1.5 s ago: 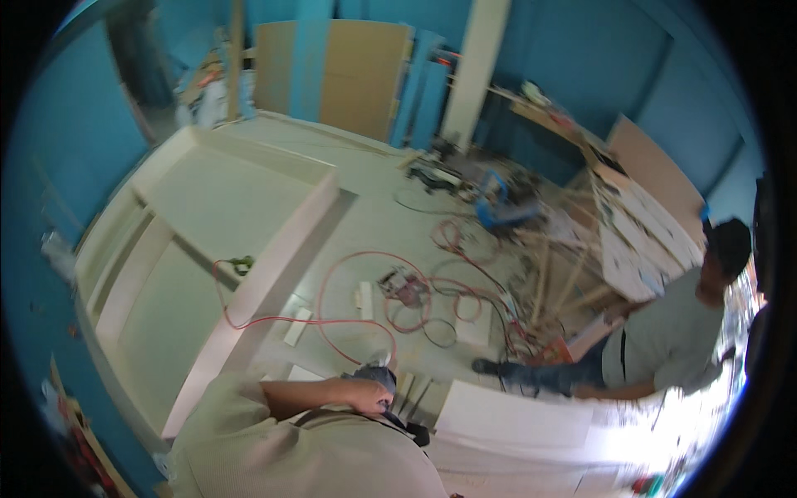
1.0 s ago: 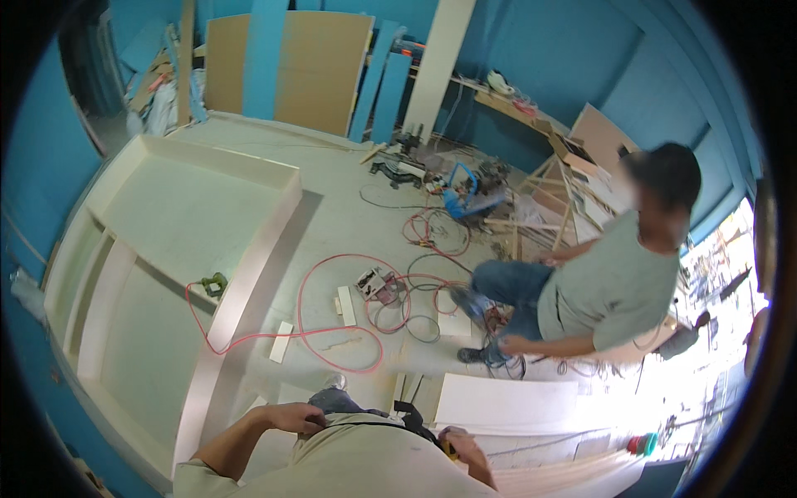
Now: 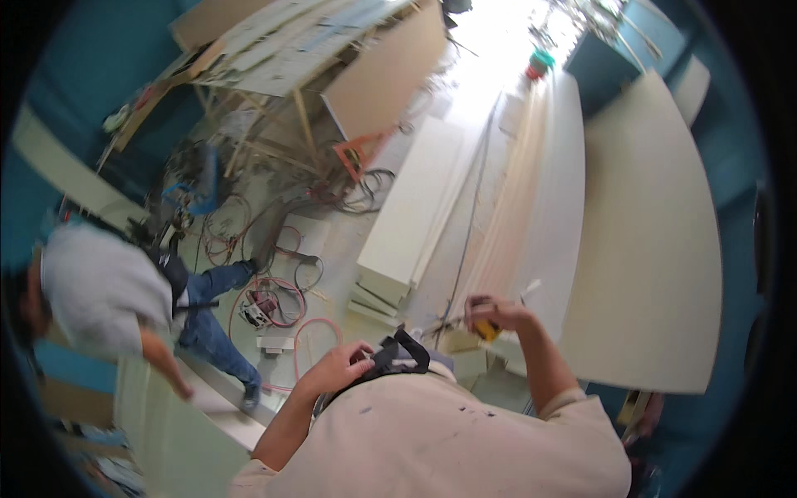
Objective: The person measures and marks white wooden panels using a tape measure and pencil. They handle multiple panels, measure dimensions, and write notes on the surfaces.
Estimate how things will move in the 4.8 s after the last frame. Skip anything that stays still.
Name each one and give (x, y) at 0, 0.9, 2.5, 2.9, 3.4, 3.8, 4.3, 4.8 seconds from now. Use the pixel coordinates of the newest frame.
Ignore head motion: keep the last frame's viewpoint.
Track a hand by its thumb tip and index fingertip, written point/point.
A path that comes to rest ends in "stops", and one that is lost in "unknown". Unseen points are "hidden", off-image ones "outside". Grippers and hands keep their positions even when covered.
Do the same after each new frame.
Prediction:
yellow tape measure: (486, 329) (295, 250) (271, 79) (265, 85) (269, 73) hidden hidden hidden
wooden pencil: (447, 324) (310, 264) (277, 88) (265, 87) hidden hidden hidden hidden
left hand: (369, 363)/(369, 355) (299, 262)/(308, 252) (282, 91)/(275, 92) (269, 95)/(260, 93) (307, 62)/(301, 60) (378, 56)/(376, 57) (429, 19)/(428, 21) (430, 12)/(427, 14)
right hand: (468, 317)/(468, 318) (300, 250)/(307, 248) (411, 197)/(413, 198) (394, 199)/(393, 204) (447, 117)/(446, 122) (453, 101)/(452, 106) (476, 100)/(475, 101) (497, 30)/(497, 32)

